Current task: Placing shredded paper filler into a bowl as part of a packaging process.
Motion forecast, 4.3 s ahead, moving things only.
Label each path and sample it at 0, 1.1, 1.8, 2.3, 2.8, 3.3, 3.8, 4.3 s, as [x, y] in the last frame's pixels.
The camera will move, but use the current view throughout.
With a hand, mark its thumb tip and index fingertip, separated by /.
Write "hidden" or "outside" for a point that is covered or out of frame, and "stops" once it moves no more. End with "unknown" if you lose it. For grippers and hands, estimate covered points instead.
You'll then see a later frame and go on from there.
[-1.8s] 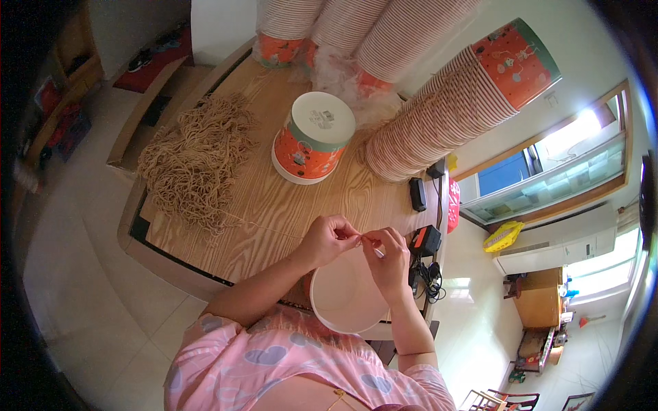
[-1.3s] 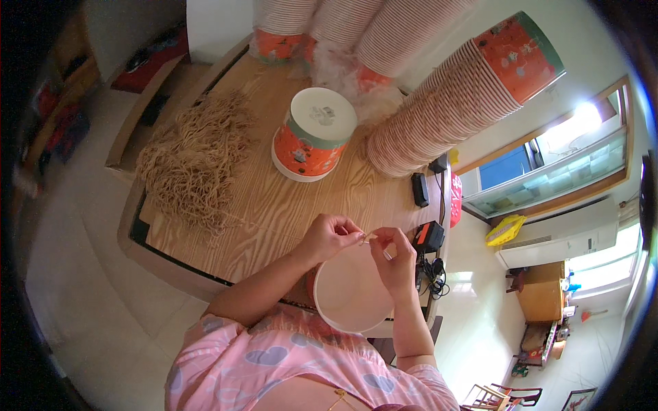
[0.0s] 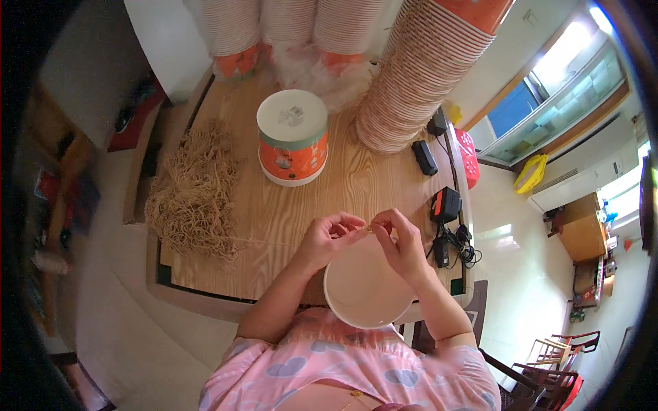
orange paper bucket with white inside: [368, 283] [365, 298] stops
piece of tan twine: [369, 228] [348, 246] stops
left hand: [363, 231]/[361, 224] [337, 232]/[343, 233] [339, 236]/[339, 240] [339, 237]/[340, 238] [344, 242]/[342, 240] stops
right hand: [377, 228]/[378, 223] [358, 253]/[364, 245] [355, 247]/[360, 241] [354, 246]/[356, 243] [357, 245]/[358, 240] [358, 240]/[355, 231] [357, 244]/[357, 238] [357, 246]/[362, 242]

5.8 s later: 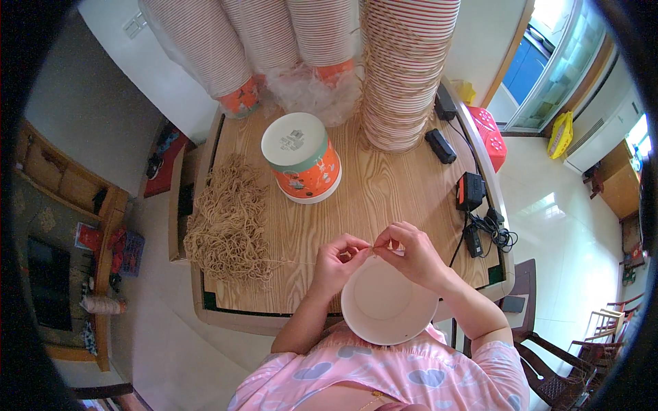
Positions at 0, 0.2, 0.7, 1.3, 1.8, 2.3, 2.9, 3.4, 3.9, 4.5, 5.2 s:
left hand: [369, 250]/[368, 248] [368, 249]/[366, 247] [367, 250]/[365, 246] [366, 249]/[365, 246] [367, 247]/[363, 244] [369, 247]/[367, 240] [366, 244]/[366, 243] [366, 245]/[362, 234] [365, 246]/[362, 242] stops

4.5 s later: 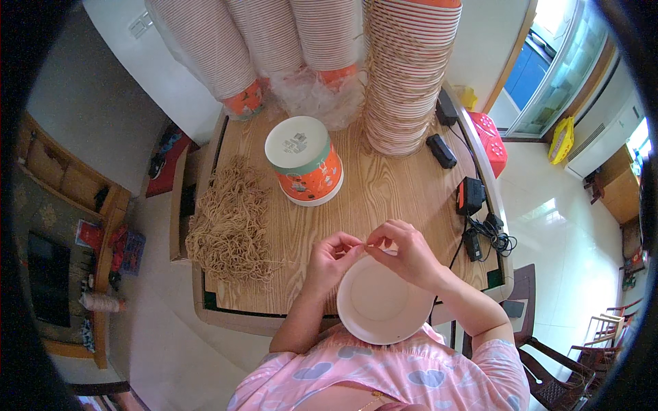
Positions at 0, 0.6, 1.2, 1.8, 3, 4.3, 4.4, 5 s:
orange paper bucket with white inside: [385, 298] [384, 297] [382, 296] [394, 297] stops
piece of tan twine: [367, 247] [373, 247] [369, 243] [384, 249] [384, 244] [389, 235] [389, 235] [393, 228]
left hand: [360, 245]/[359, 245] [360, 246]/[359, 244] [367, 244]/[367, 238] [379, 246]/[378, 246] [385, 234]/[385, 234] [391, 237]/[390, 237] [391, 236]/[390, 236] [392, 233]/[390, 230]
right hand: [372, 249]/[375, 243] [374, 244]/[377, 238] [374, 238]/[375, 235] [388, 216]/[390, 213] [400, 226]/[387, 214] [400, 225]/[398, 222] [400, 225]/[398, 222] [395, 217]/[401, 218]

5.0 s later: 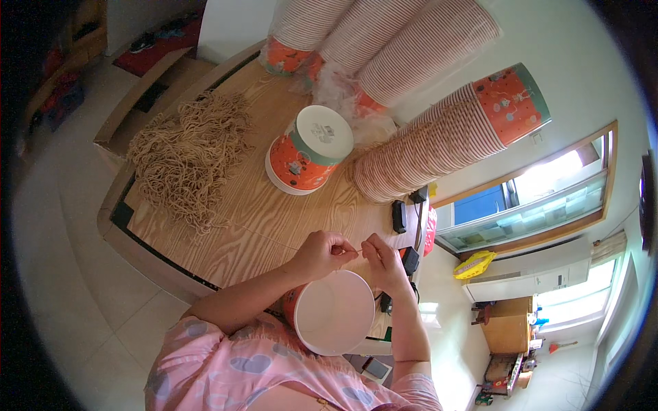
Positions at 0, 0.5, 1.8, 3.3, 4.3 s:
piece of tan twine: [356, 253] [339, 255] [332, 257] [329, 256] [337, 263]
left hand: [355, 256]/[351, 253] [332, 256]/[337, 256] [334, 251]/[328, 256] [328, 254]/[331, 243] [333, 267]/[333, 260]
right hand: [363, 246]/[365, 249] [349, 246]/[353, 247] [340, 256]/[340, 250] [336, 264]/[333, 259] [343, 258]/[341, 254]

